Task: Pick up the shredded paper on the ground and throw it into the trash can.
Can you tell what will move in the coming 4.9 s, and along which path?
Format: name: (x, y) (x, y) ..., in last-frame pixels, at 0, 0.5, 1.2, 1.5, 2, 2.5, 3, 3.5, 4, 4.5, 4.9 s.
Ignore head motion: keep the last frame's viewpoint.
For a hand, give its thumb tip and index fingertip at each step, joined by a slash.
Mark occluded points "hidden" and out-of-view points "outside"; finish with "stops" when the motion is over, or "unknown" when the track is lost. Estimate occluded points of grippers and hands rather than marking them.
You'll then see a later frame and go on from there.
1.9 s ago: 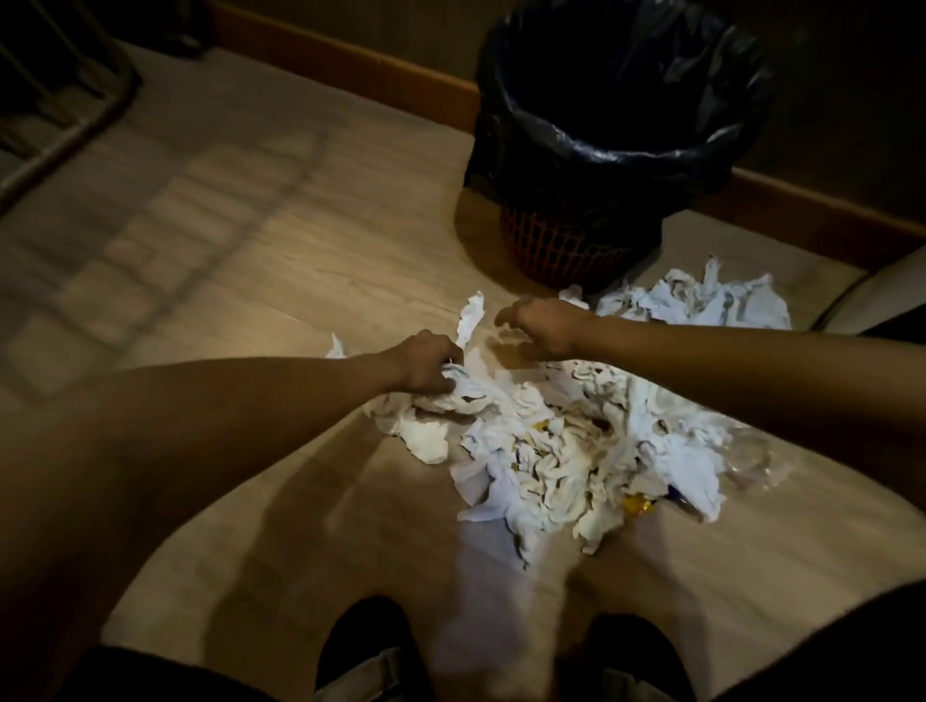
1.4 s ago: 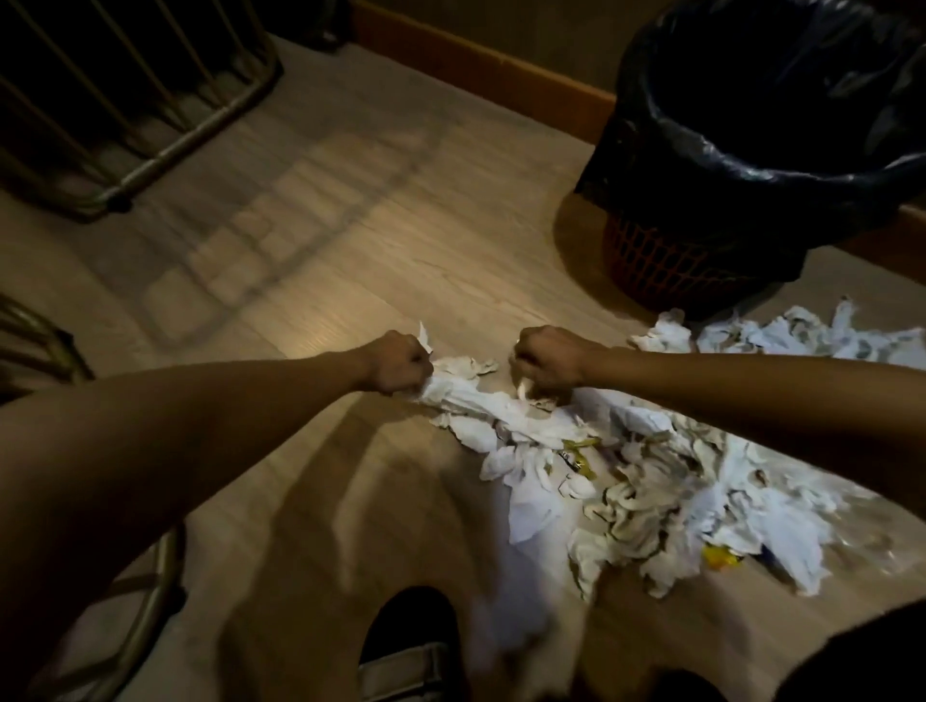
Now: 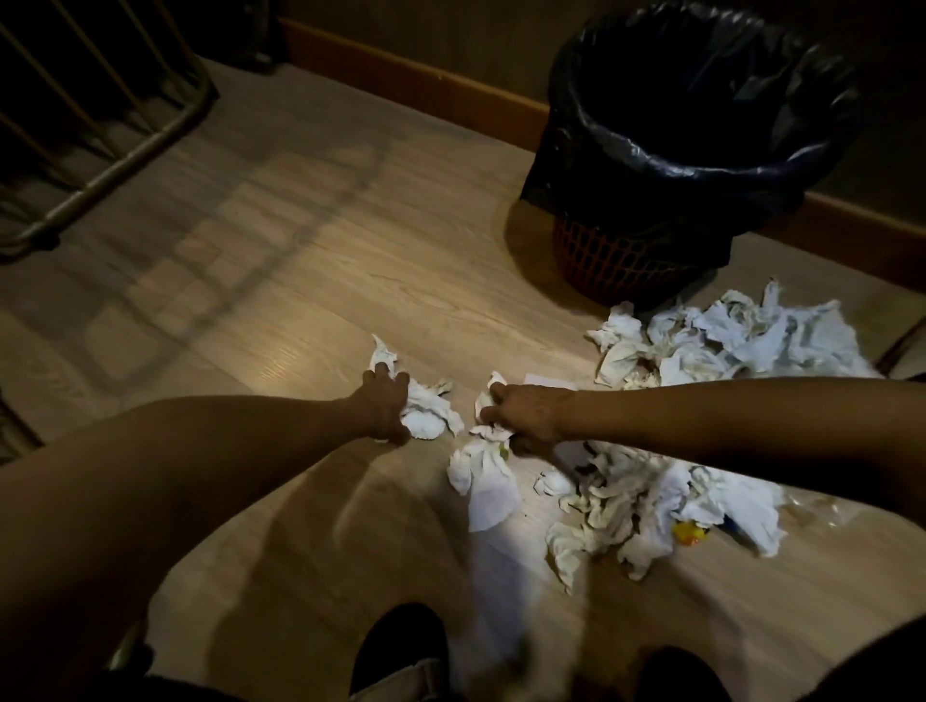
bunch of white shredded paper: (420, 405) (454, 343) (567, 131) (701, 20) (696, 132) hidden hidden hidden hidden hidden hidden
bunch of white shredded paper: (489, 431) (544, 348) (707, 29) (697, 151) hidden hidden hidden hidden hidden hidden hidden
bunch of white shredded paper: (619, 504) (619, 504) (619, 504) (619, 504) (619, 504) (619, 504) (619, 504) (619, 504) (626, 459) (620, 482) (572, 425)
bunch of white shredded paper: hidden hidden (665, 360) (665, 360) (665, 360) (647, 361) (627, 348) (647, 356) (642, 361) (641, 375) (644, 347)
left hand: (411, 443)/(396, 381) (441, 343)/(434, 322) (547, 144)/(533, 116) (662, 32)/outside (685, 79)/(719, 4) (574, 292)/(575, 284) (460, 476)/(483, 448) (533, 437)/(528, 425) (574, 433)/(590, 401) (602, 491)/(629, 476) (558, 435)/(569, 406)
right hand: (520, 444)/(493, 420) (574, 354)/(588, 335) (722, 61)/(738, 41) (785, 48)/(809, 15) (859, 162)/(843, 159) (665, 376)/(651, 342) (643, 378)/(638, 367) (679, 384)/(667, 377) (674, 375)/(654, 350) (651, 366)/(636, 355) (666, 349)/(650, 328)

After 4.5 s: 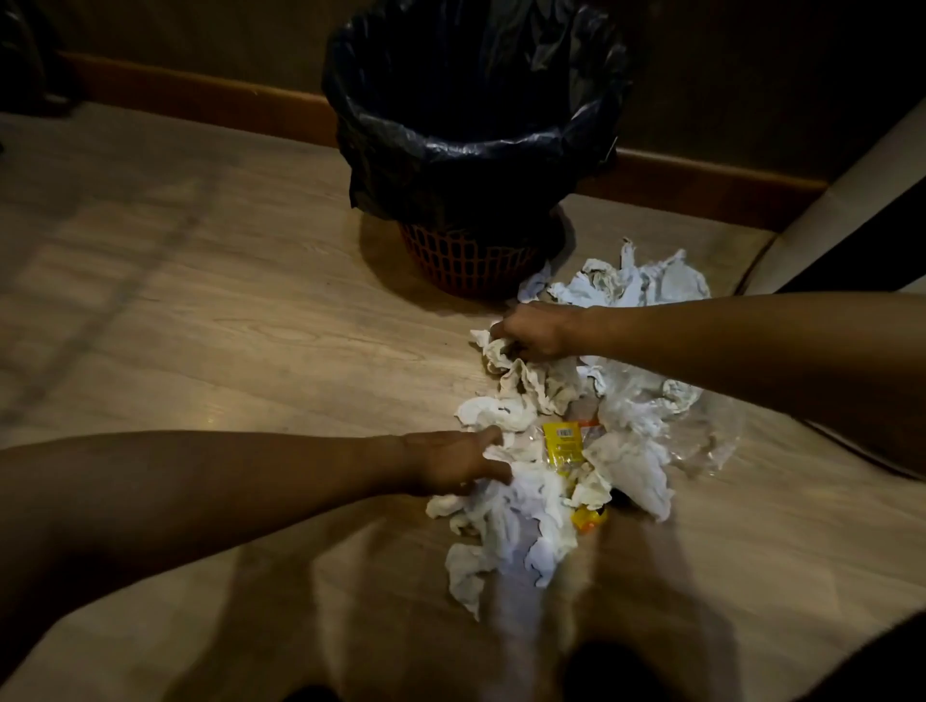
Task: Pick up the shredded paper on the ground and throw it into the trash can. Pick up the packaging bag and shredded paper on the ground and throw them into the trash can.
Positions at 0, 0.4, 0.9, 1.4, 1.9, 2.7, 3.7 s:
bunch of white shredded paper: (506, 485) (441, 437) (383, 352) (376, 229) outside (469, 121) (469, 121)
bunch of white shredded paper: (514, 365) (501, 338) (458, 163) outside (500, 130) hidden hidden
bunch of white shredded paper: hidden hidden hidden (426, 412) (426, 412) (426, 412) (446, 409)
left hand: (489, 500)/(515, 475) (426, 454)/(437, 418) (358, 349)/(362, 321) (355, 240)/(362, 207) outside (394, 165)/(398, 164) (444, 423)/(460, 377)
right hand: (519, 354)/(504, 346) (518, 336)/(501, 318) (466, 164)/(452, 136) outside (592, 17)/(584, 12) (544, 315)/(536, 299) (525, 371)/(522, 353)

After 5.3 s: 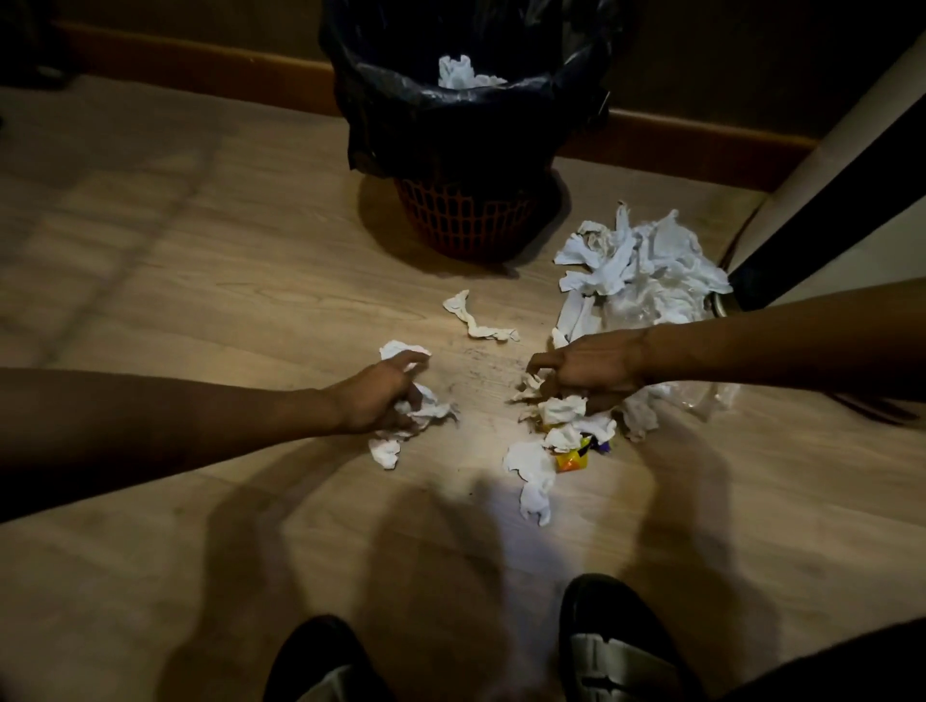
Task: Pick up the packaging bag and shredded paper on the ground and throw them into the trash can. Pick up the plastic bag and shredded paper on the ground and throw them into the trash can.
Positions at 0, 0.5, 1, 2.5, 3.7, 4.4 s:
yellow packaging bag with paper scraps: hidden hidden (539, 378) outside (453, 75) (453, 75)
bunch of white shredded paper: hidden hidden hidden (508, 320) (508, 320) (533, 316)
clear plastic bag with paper scraps: (680, 379) (680, 379) (680, 379) (680, 379) (680, 379) (656, 359)

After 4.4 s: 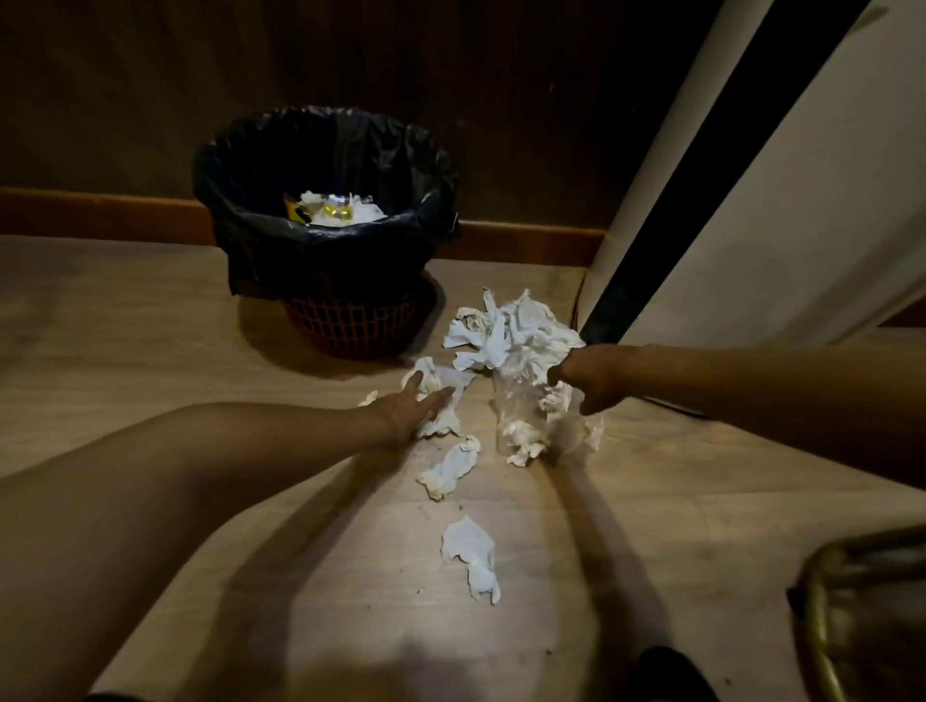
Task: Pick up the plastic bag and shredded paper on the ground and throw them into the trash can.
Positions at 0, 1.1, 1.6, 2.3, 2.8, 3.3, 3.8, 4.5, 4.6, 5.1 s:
bunch of white shredded paper: (437, 398) (468, 510) (495, 556) (444, 545) (403, 465) (422, 429) (453, 242) hidden hidden hidden
clear plastic bag with paper scraps: (547, 412) (552, 426) (560, 453) (572, 490) (570, 481) (530, 433) (497, 232) (396, 97) (376, 82) (333, 160)
left hand: (401, 430)/(450, 389) (454, 500)/(454, 492) (503, 584)/(506, 531) (430, 527)/(441, 519) (397, 498)/(380, 460) (399, 433)/(393, 420) (434, 253)/(423, 232) (279, 149)/(274, 92) (254, 146)/(257, 104) (283, 317)/(306, 300)
right hand: (580, 408)/(551, 377) (565, 406)/(548, 398) unknown

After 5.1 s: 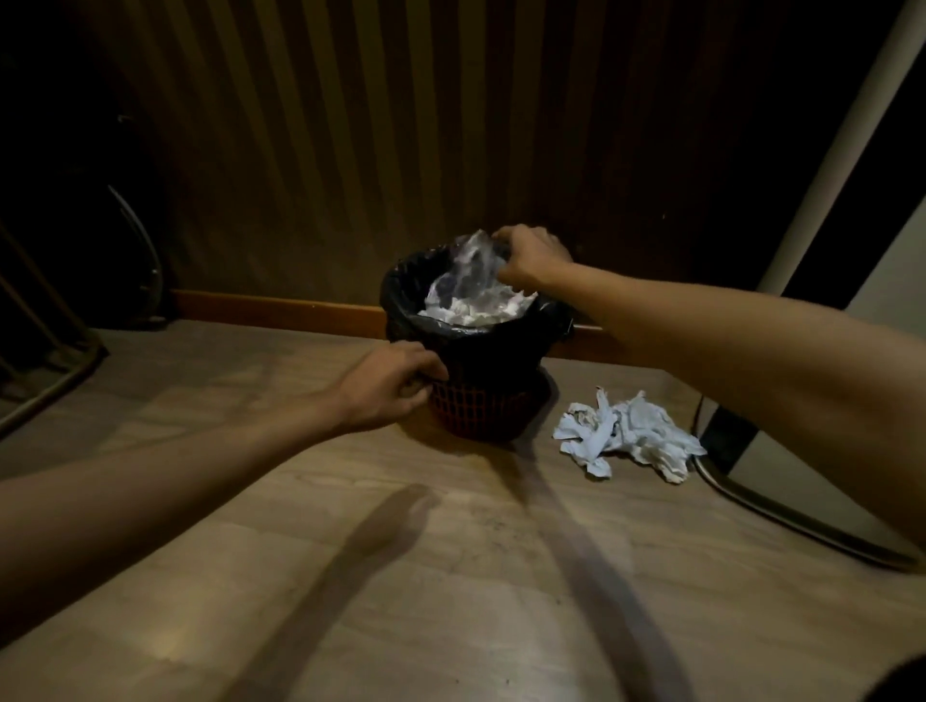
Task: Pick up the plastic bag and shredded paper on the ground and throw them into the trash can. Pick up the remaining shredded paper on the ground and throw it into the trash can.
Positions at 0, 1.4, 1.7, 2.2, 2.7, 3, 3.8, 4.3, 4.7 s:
bunch of white shredded paper: (586, 433) (586, 442) (582, 469) (574, 509) (588, 480) (576, 495) (591, 473) (530, 505) (518, 510)
bunch of white shredded paper: (658, 436) (640, 449) (636, 437) (617, 438) (646, 456) (655, 469) (681, 513) (655, 471) (633, 484)
left hand: (426, 389)/(443, 378) (590, 474)/(593, 433) (566, 475)/(566, 469) (556, 500)/(558, 487) (582, 484)/(583, 458) (573, 490)/(563, 471) (590, 480)/(580, 457) (525, 501)/(522, 477) (510, 505)/(504, 477)
right hand: (497, 270)/(495, 234) (660, 474)/(650, 458) (670, 426)/(664, 393) (636, 441)/(638, 433) (650, 451)/(648, 422) (668, 467)/(660, 456) (689, 528)/(672, 505) (669, 460)/(660, 433) (653, 509)/(625, 467)

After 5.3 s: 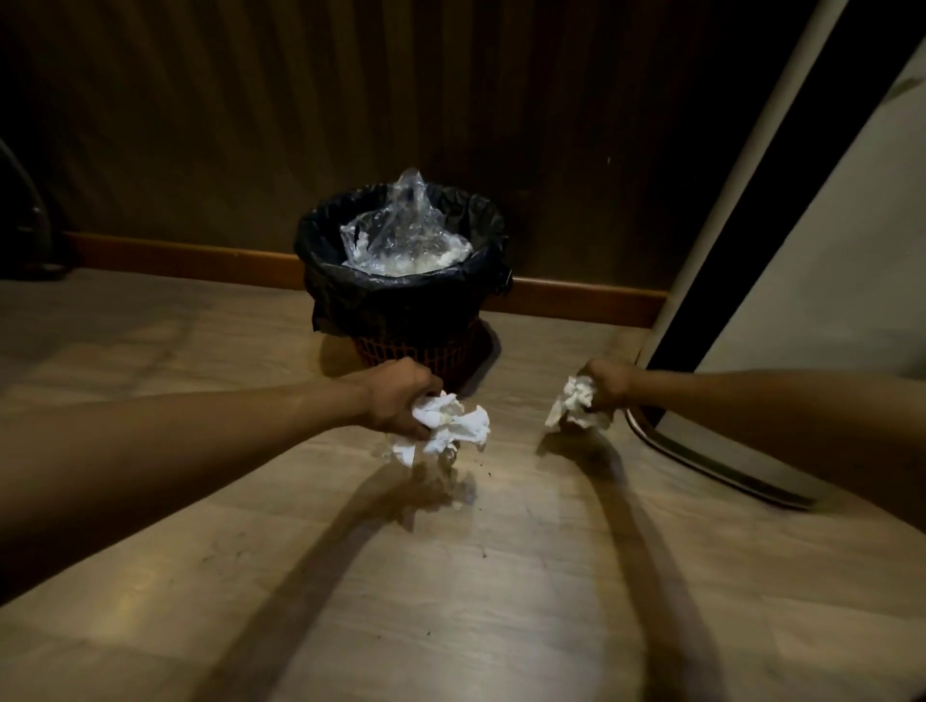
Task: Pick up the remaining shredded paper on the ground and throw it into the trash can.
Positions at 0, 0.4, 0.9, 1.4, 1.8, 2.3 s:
bunch of white shredded paper: (449, 426) (443, 279) (422, 165) (397, 254) stops
bunch of white shredded paper: (574, 404) (575, 315) (550, 329) (553, 311) (443, 193) (434, 232)
left hand: (429, 435)/(422, 407) (433, 291)/(400, 271) (406, 178)/(387, 140) (366, 211)/(357, 206) (316, 275)/(301, 267) (320, 327)/(313, 329)
right hand: (579, 412)/(589, 404) (591, 328)/(594, 310) (561, 341)/(563, 323) (563, 321)/(567, 308) (463, 208)/(456, 202) (446, 220)/(454, 173)

